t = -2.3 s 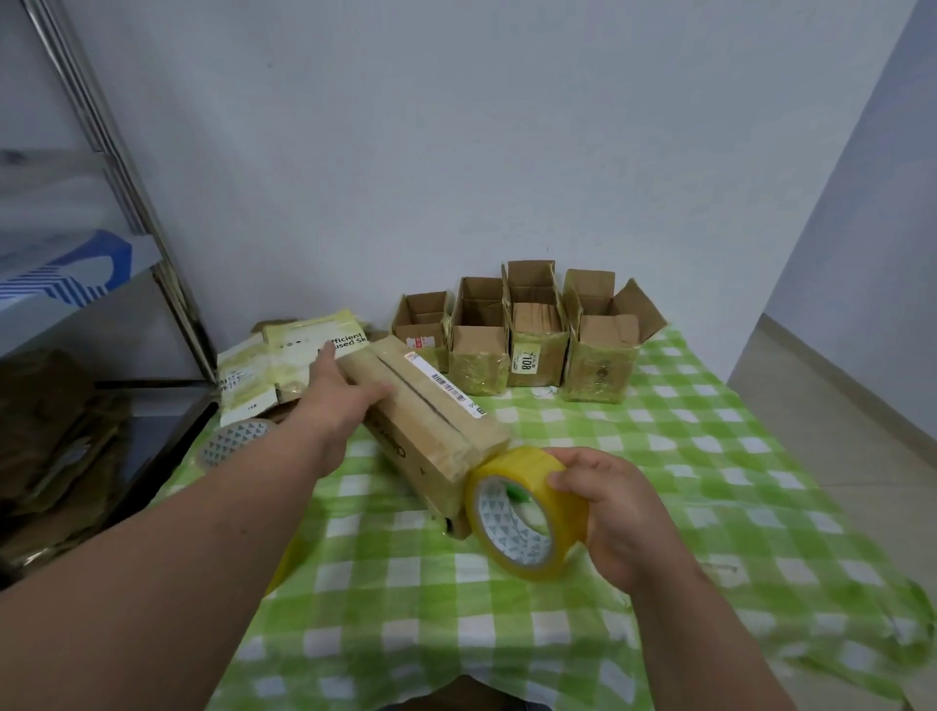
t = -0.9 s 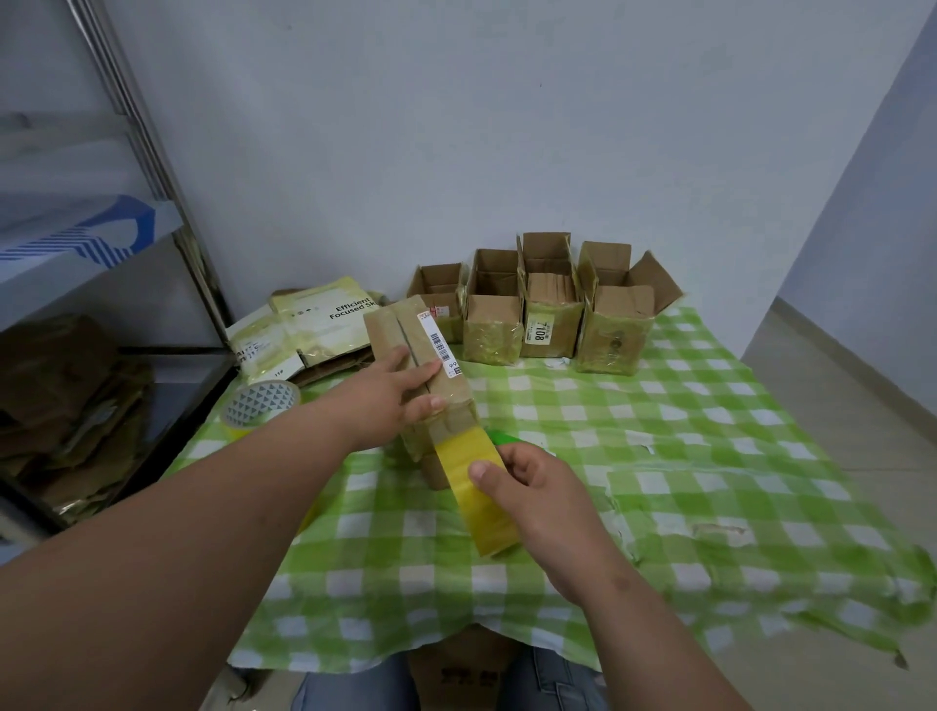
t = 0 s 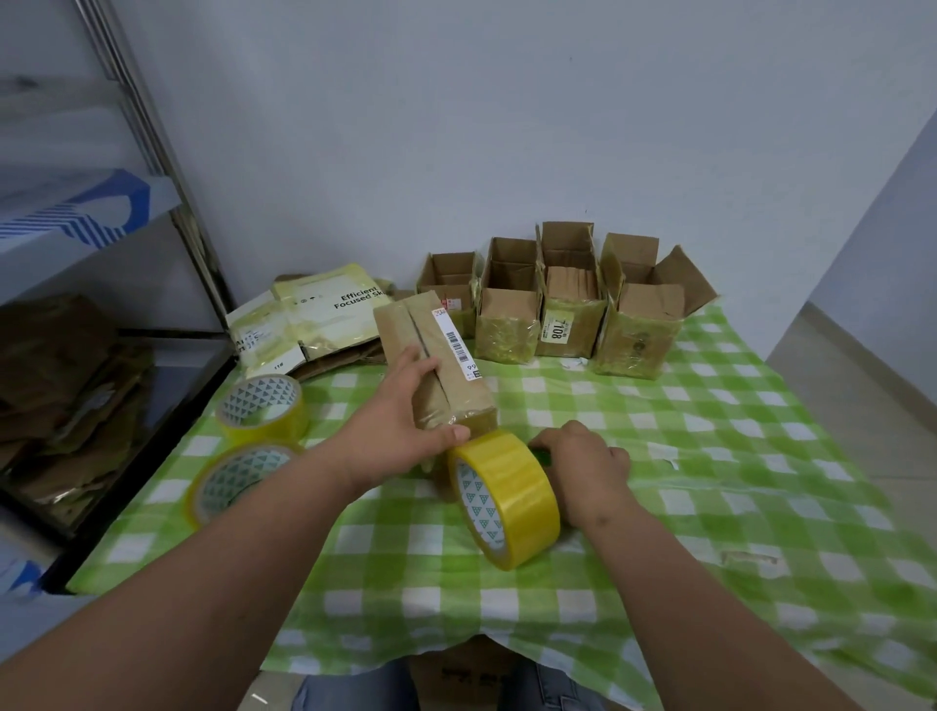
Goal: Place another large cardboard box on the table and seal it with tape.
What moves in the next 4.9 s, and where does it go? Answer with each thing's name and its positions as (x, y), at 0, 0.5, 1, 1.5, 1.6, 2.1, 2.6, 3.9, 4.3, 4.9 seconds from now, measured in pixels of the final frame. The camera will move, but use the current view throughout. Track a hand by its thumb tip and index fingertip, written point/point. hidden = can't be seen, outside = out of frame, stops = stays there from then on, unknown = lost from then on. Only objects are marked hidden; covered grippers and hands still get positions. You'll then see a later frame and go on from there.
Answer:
closed cardboard box with barcode label: (436, 374) (432, 371) (434, 371) (444, 370) (440, 370) (439, 367) (440, 364) (448, 366) (454, 365) (459, 366)
green utility knife: (541, 420) (534, 396) (519, 415) (515, 419) (508, 420) (485, 421) (486, 418) (514, 415) (507, 418) (517, 419)
left hand: (467, 433)/(440, 356) (481, 439)/(449, 387) (482, 436)/(440, 383) (491, 444)/(440, 388) (486, 446)/(436, 390) (483, 438)/(439, 390) (480, 437)/(443, 391) (473, 437)/(440, 390) (471, 436)/(440, 388) (475, 438)/(452, 388)
right hand: (532, 460)/(525, 440) (549, 404)/(554, 404) (529, 404)/(527, 408) (505, 428)/(510, 416) (500, 424)/(510, 419) (487, 418)/(501, 419) (488, 414)/(502, 415) (517, 412)/(527, 413) (509, 410)/(519, 415) (521, 411)/(539, 420)

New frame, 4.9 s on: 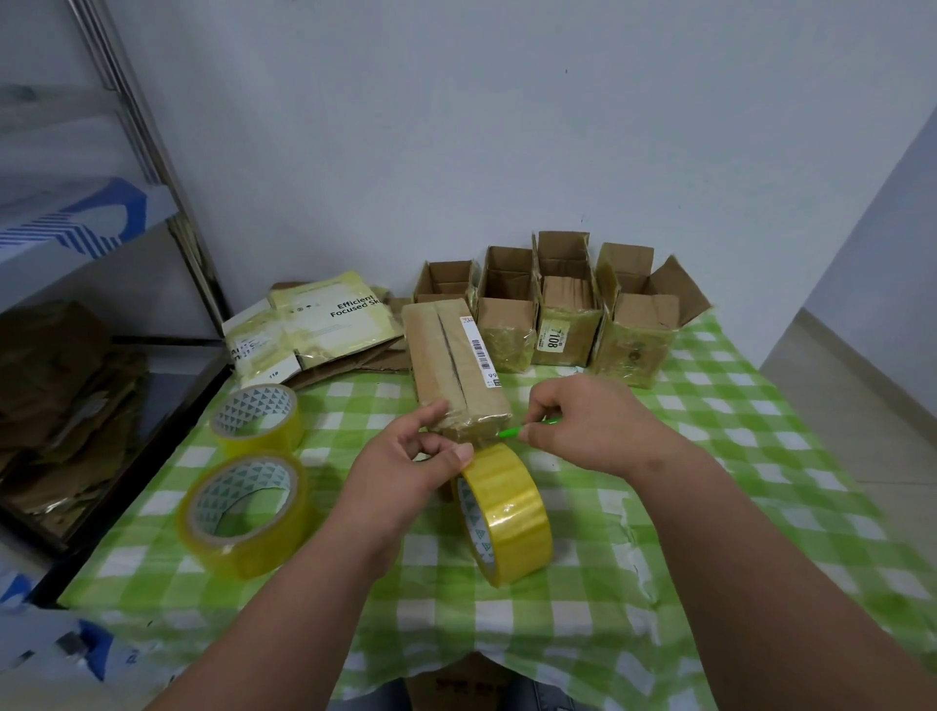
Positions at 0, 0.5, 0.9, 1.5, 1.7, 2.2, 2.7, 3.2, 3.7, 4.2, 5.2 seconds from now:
yellow packing tape roll: (504, 515) (503, 517) (502, 520) (473, 498) (482, 481) (505, 485) (501, 492) (528, 501) (523, 502) (523, 524) (588, 397)
green utility knife: (512, 432) (545, 444) (524, 441) (558, 451) stops
left hand: (470, 450)/(447, 399) (471, 453)/(453, 394) (470, 457)/(453, 400) (437, 420)/(422, 376) (435, 409)/(434, 363) (424, 380)/(415, 348) (440, 386)/(416, 325) (378, 384)/(376, 350) (474, 430)/(463, 441) (430, 402)/(419, 417) (404, 376)/(405, 389)
right hand: (517, 423)/(535, 432) (549, 446)/(556, 448) (526, 434)/(530, 471) (444, 523)/(458, 514) (446, 515)/(475, 511) (469, 456)/(514, 471) (497, 455)/(483, 427) (509, 430)/(508, 458) (502, 448)/(492, 462) (528, 448)/(510, 414) (578, 355)/(575, 365)

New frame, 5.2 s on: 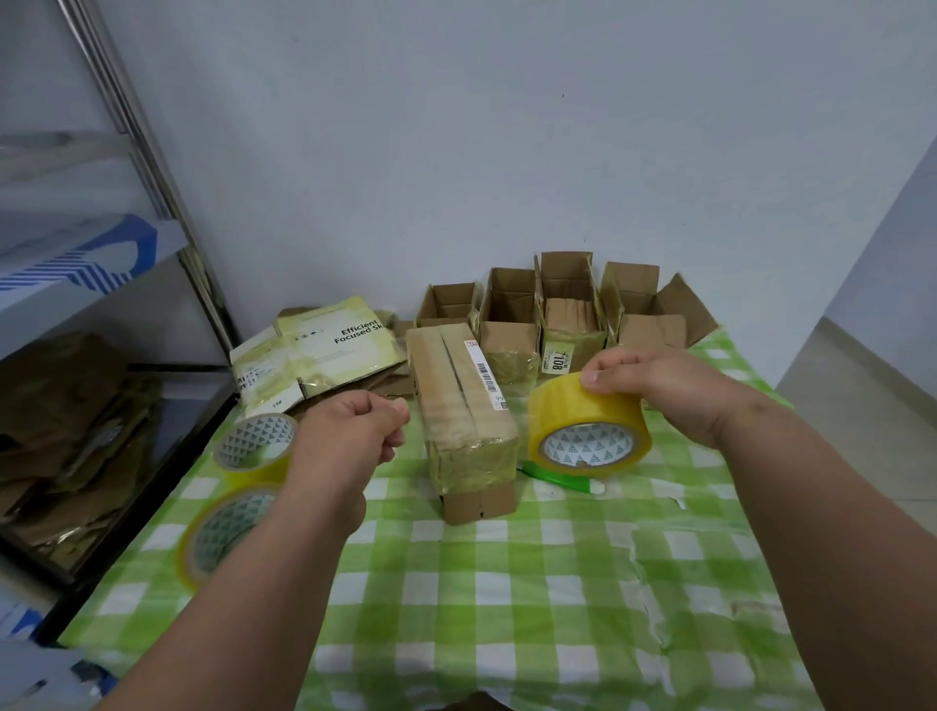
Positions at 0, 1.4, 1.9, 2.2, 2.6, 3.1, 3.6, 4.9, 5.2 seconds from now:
closed cardboard box with barcode label: (461, 416) (461, 416) (442, 414) (432, 427) (431, 432) (434, 432) stops
yellow packing tape roll: (589, 428) (572, 452) (537, 472) (523, 493) (510, 495) (512, 494) (505, 492) (516, 499) (522, 489)
left hand: (402, 407)/(402, 422) (422, 441)/(422, 459) (384, 421)/(405, 416) (381, 454)/(406, 429) (393, 461)/(388, 456) (378, 451)/(385, 464) (398, 454)/(389, 434) (415, 446)/(401, 431) (411, 444)/(400, 436)
right hand: (576, 385)/(575, 394) (514, 412)/(527, 419) (495, 424)/(484, 432) (475, 452)/(475, 452) (468, 468)/(473, 450) (478, 453)/(473, 447) (466, 454)/(478, 457) (491, 454)/(479, 450) (490, 479)/(500, 417)

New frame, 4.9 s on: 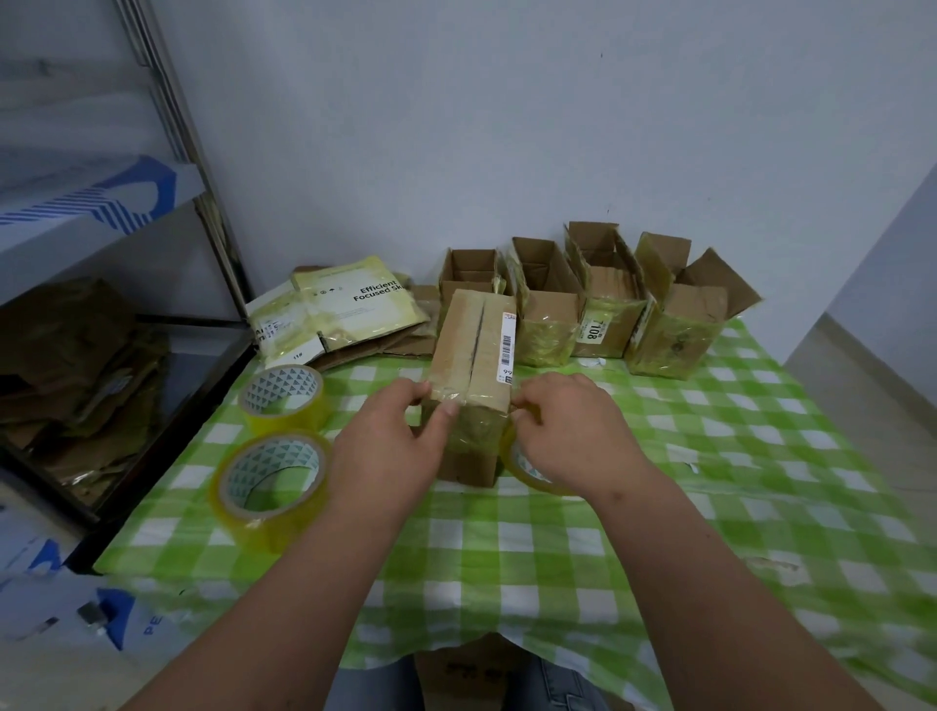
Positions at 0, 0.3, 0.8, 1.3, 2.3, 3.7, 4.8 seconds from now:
closed cardboard box with barcode label: (473, 384) (472, 383) (467, 372) (481, 334) (490, 381) (490, 385) (478, 368)
yellow packing tape roll: (542, 453) (549, 444) (493, 433) (468, 453) (453, 472) (452, 493) (456, 495)
green utility knife: hidden hidden hidden hidden (595, 436) (573, 431) (467, 397)
open plain cardboard box: (545, 302) (545, 302) (560, 313) (561, 300) stops
left hand: (447, 397)/(431, 383) (441, 396)/(429, 388) (465, 408)/(393, 355) (430, 377)/(380, 299) (427, 394)/(426, 369) (439, 414)/(414, 374) (442, 423)/(409, 371)
right hand: (520, 408)/(506, 406) (519, 432)/(528, 376) (475, 460)/(480, 377) (467, 475)/(466, 393) (452, 466)/(448, 400) (589, 446)/(584, 415) (462, 391)/(452, 389)

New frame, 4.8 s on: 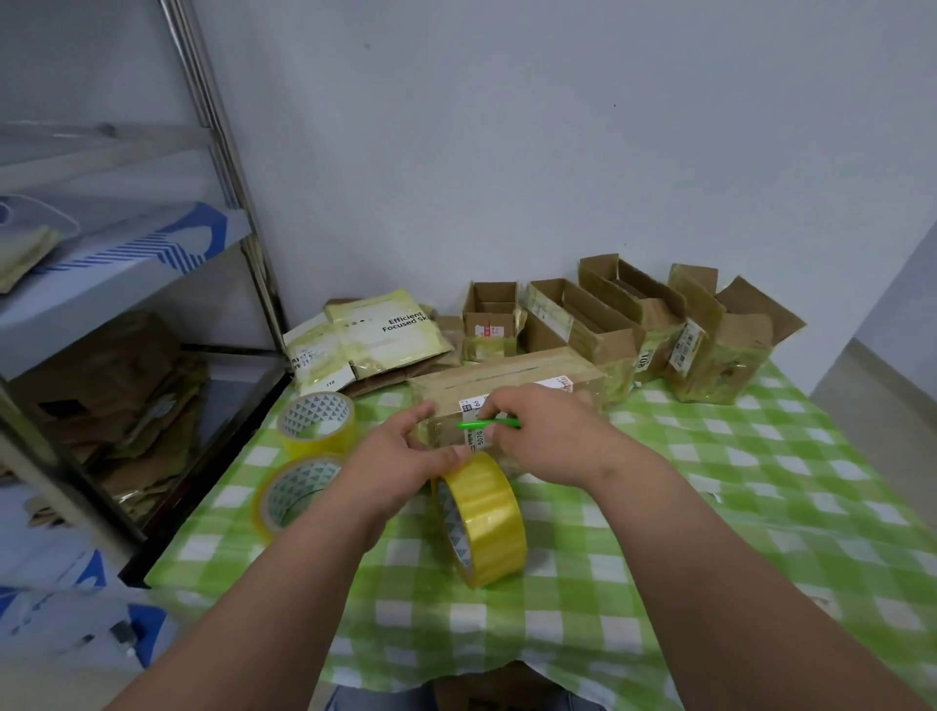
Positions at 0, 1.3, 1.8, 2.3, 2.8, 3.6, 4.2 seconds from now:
yellow packing tape roll: (480, 519) (478, 516) (478, 517) (481, 523) (479, 524) (498, 478) (510, 465)
green utility knife: (492, 424) (462, 428) (544, 461) hidden hidden (561, 467) (561, 467)
left hand: (467, 448)/(436, 398) (464, 447)/(434, 397) (465, 448)/(433, 396) (467, 452)/(431, 396) (425, 415)/(440, 399) (437, 427)/(433, 386) (417, 420)/(404, 378)
right hand: (486, 417)/(477, 416) (479, 417)/(480, 424) (570, 458)/(545, 451) (462, 443)/(458, 453) (459, 452)/(459, 452) (477, 412)/(486, 421) (507, 395)/(514, 403)

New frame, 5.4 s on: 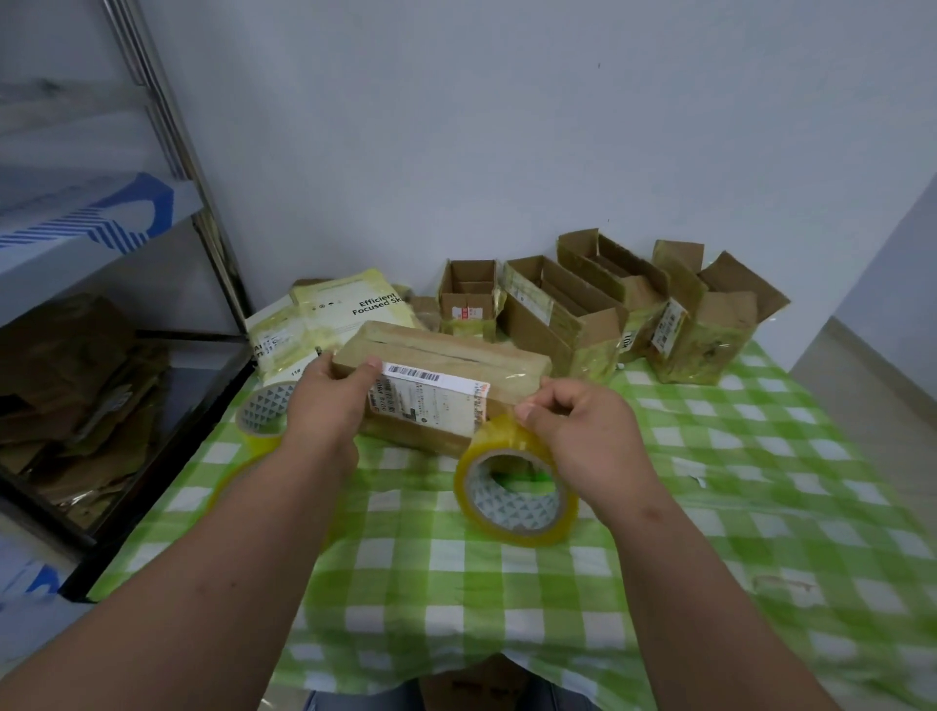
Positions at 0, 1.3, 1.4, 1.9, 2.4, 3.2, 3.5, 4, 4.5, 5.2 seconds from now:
closed cardboard box with barcode label: (436, 391) (461, 420) (464, 424) (468, 421) (474, 439) stops
yellow packing tape roll: (515, 481) (508, 567) (499, 574) (528, 543) (514, 558) (491, 498) (526, 527) (567, 506) (594, 499) (577, 510)
left hand: (375, 358)/(354, 348) (435, 363)/(447, 361) (457, 375)/(458, 361) (430, 407)/(444, 362) (526, 468)/(503, 455) (414, 415)/(398, 428) (393, 408)/(386, 417) (367, 399)/(355, 409) (372, 406)/(360, 419) (404, 431)/(384, 455)
right hand: (519, 403)/(520, 418) (485, 477)/(503, 481) (484, 479)/(499, 483) (512, 456)/(527, 463) (497, 460)/(508, 468) (551, 506)/(521, 489) (551, 495)/(557, 513) (589, 452)/(587, 488) (567, 429)/(591, 461) (537, 443)/(536, 438)

